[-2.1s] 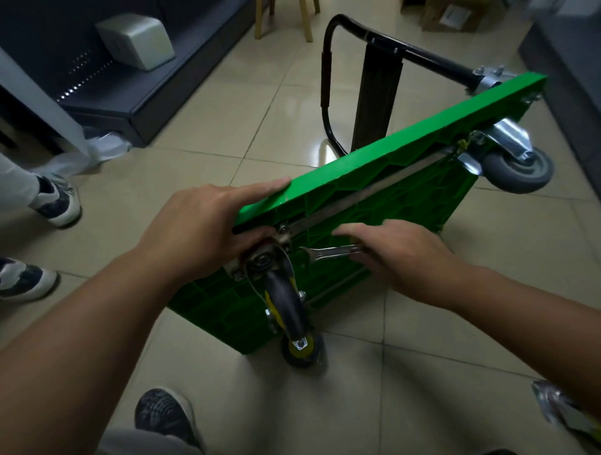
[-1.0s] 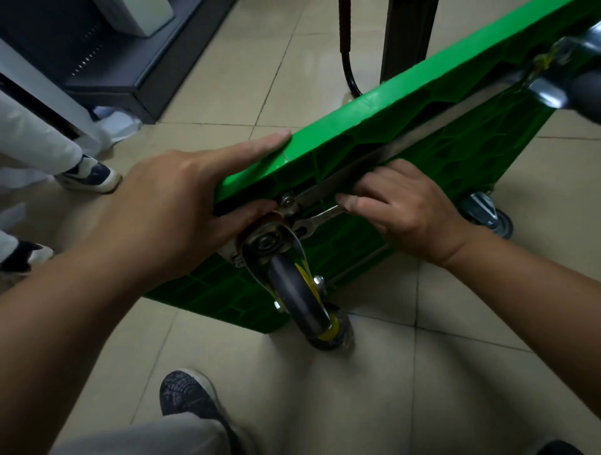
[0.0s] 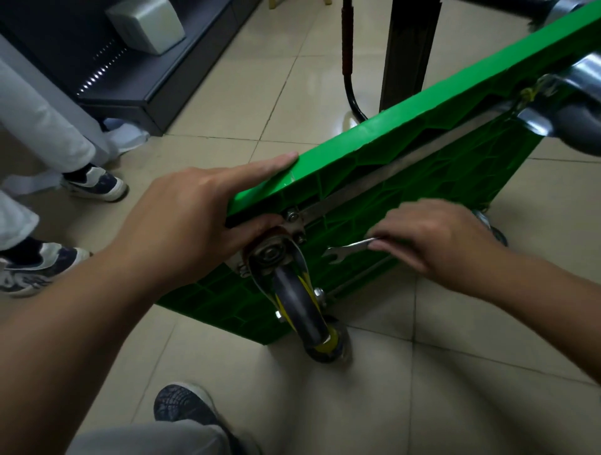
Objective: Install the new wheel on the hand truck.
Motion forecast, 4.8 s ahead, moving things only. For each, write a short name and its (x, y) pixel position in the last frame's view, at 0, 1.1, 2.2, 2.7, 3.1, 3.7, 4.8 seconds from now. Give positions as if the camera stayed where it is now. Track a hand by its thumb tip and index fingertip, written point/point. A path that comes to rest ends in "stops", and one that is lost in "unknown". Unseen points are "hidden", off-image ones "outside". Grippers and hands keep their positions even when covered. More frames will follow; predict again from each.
silver open-end wrench: (368, 244) (315, 275) (353, 232) (335, 302) (356, 231) (347, 226) (357, 230)
right hand: (373, 240)/(376, 239) (310, 275)/(315, 301) (352, 235)/(362, 233) (334, 299)/(332, 302) (365, 228)/(361, 212) (352, 219)/(351, 205) (361, 220)/(374, 221)

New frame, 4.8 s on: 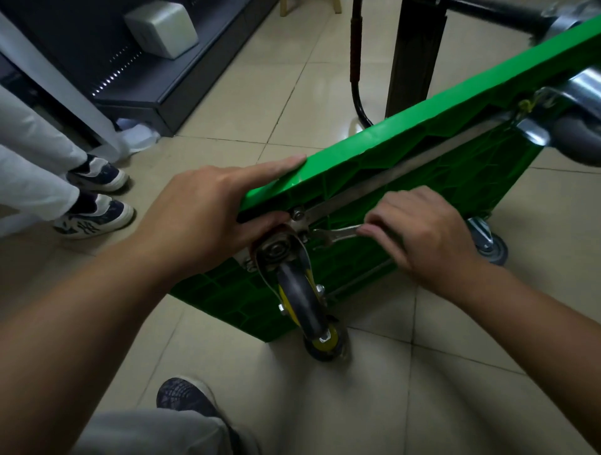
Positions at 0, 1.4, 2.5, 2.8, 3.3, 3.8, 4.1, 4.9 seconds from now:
silver open-end wrench: (359, 230) (355, 226) (327, 286) (361, 233) (346, 220) (318, 273) (381, 313) (348, 220)
green hand truck: (390, 183) (380, 182) (382, 189) (378, 188) (372, 179) (376, 191) (376, 189) (373, 183)
right hand: (362, 221)/(375, 222) (354, 220)/(366, 218) (327, 281)/(332, 304) (356, 235)/(380, 238) (343, 215)/(365, 212) (300, 275)/(290, 295) (358, 308)/(381, 294) (340, 223)/(373, 221)

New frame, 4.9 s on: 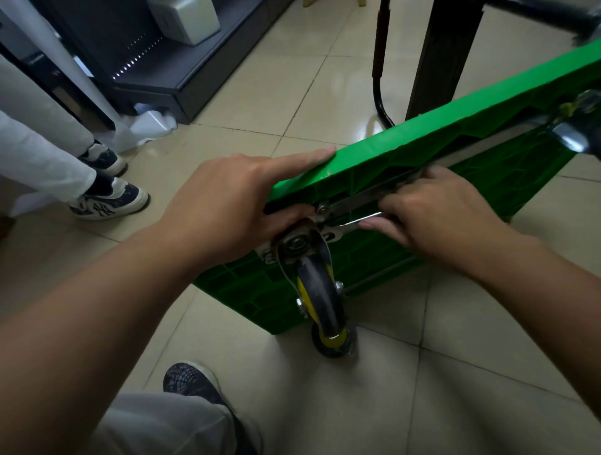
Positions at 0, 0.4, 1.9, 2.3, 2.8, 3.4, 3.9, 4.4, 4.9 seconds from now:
silver open-end wrench: (371, 218) (365, 242) (369, 224) (364, 239) (334, 269) (376, 225) (371, 222) (337, 267) (382, 229)
right hand: (363, 220)/(395, 220) (351, 238)/(376, 260) (360, 221)/(386, 220) (355, 232)/(377, 250) (321, 259)/(319, 304) (360, 230)/(403, 235) (362, 221)/(400, 229) (330, 256)/(334, 291) (365, 235)/(410, 245)

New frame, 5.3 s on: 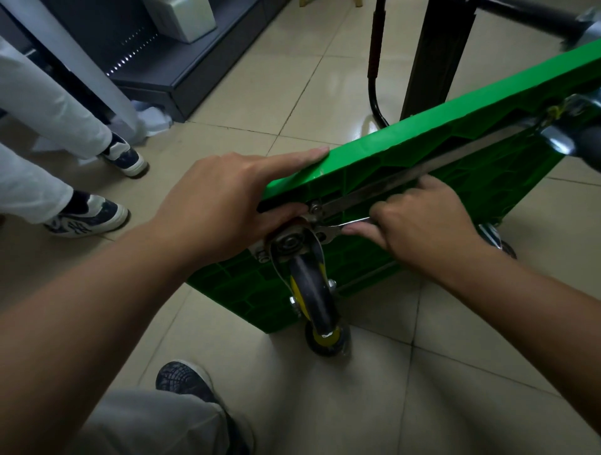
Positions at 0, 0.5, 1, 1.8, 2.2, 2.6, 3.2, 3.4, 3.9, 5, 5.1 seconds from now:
silver open-end wrench: (362, 220) (362, 224) (355, 247) (329, 265) (383, 209) (379, 180) (367, 190) (368, 188) (377, 260) (369, 205) (369, 211)
green hand truck: (399, 181) (397, 184) (398, 189) (405, 187) (387, 191) (377, 220) (373, 223) (370, 227) (372, 199) (375, 188) (376, 185)
left hand: (304, 205)/(324, 141) (302, 204)/(321, 140) (304, 207)/(324, 143) (302, 206)/(324, 143) (299, 182)/(316, 141) (263, 162)/(286, 155) (262, 156)/(282, 156) (287, 180)/(290, 157) (282, 188)/(290, 157) stops
right hand: (344, 224)/(395, 229) (347, 225)/(392, 231) (339, 239)/(366, 265) (322, 250)/(324, 291) (362, 208)/(418, 230) (354, 184)/(422, 192) (339, 199)/(411, 193) (343, 196)/(412, 186) (359, 253)/(390, 288) (346, 207)/(400, 223) (346, 214)/(393, 233)

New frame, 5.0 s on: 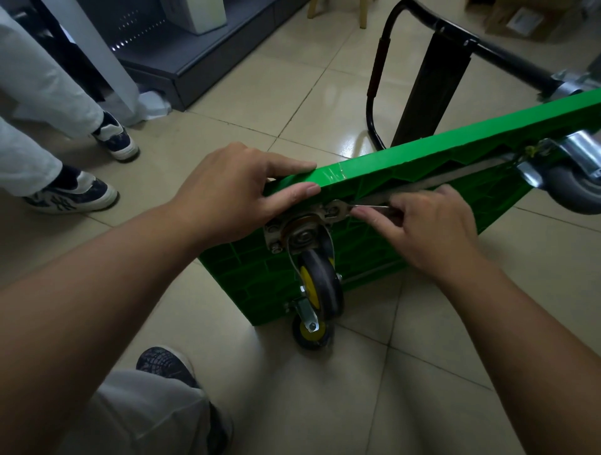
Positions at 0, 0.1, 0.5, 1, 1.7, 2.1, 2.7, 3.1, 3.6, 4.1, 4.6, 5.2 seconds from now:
silver open-end wrench: (376, 208) (375, 213) (366, 217) (368, 223) (284, 206) (288, 199) (292, 189) (295, 186) (242, 371) (275, 283) (265, 276) (262, 271)
green hand truck: (390, 192) (392, 190) (392, 194) (393, 197) (365, 251) (351, 245) (349, 242) (350, 239) (367, 215) (363, 219) (352, 216) (350, 215)
left hand: (316, 182)/(318, 159) (317, 183)/(318, 160) (317, 179)/(317, 158) (321, 181)/(318, 159) (246, 185)/(251, 210) (250, 194)/(265, 188) (251, 198)/(259, 187) (251, 198)/(259, 187) (279, 195)/(275, 181) (278, 190)/(271, 186) (276, 188)/(266, 191) (276, 190)/(267, 190)
right hand: (357, 207)/(399, 228) (357, 213)/(392, 236) (352, 212)/(384, 239) (353, 218)/(384, 249) (264, 219)/(329, 191) (261, 198)/(307, 172) (269, 204)/(328, 166) (265, 199)/(335, 166) (221, 373)/(254, 403) (272, 274)/(274, 315) (272, 260)/(262, 298) (262, 262)/(236, 288)

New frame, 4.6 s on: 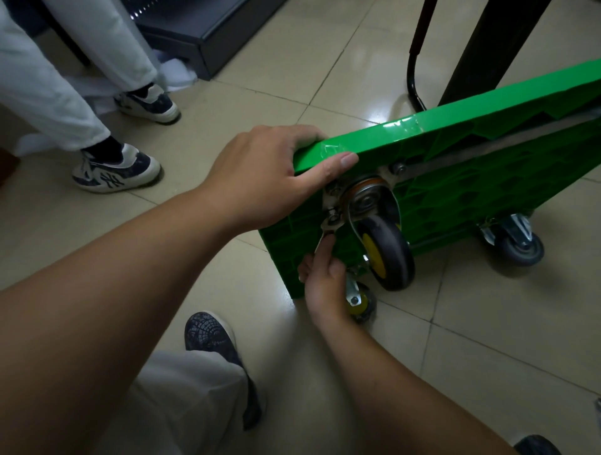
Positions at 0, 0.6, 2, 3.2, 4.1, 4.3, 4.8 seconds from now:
silver open-end wrench: (319, 248) (315, 243) (475, 201) (417, 205) (440, 295) (438, 324) (427, 335)
green hand truck: (437, 178) (435, 178) (507, 166) (498, 160) (508, 160) (502, 162) (491, 160)
left hand: (351, 147)/(329, 153) (350, 149)/(330, 153) (422, 141)/(391, 118) (414, 128)/(390, 111) (421, 132)/(395, 116) (419, 129)/(391, 114) (416, 127)/(390, 113)
right hand: (325, 231)/(317, 271) (314, 234)/(290, 260) (463, 193)/(497, 209) (407, 198)/(424, 221) (437, 294)/(436, 311) (436, 332)/(432, 335) (421, 351)/(420, 345)

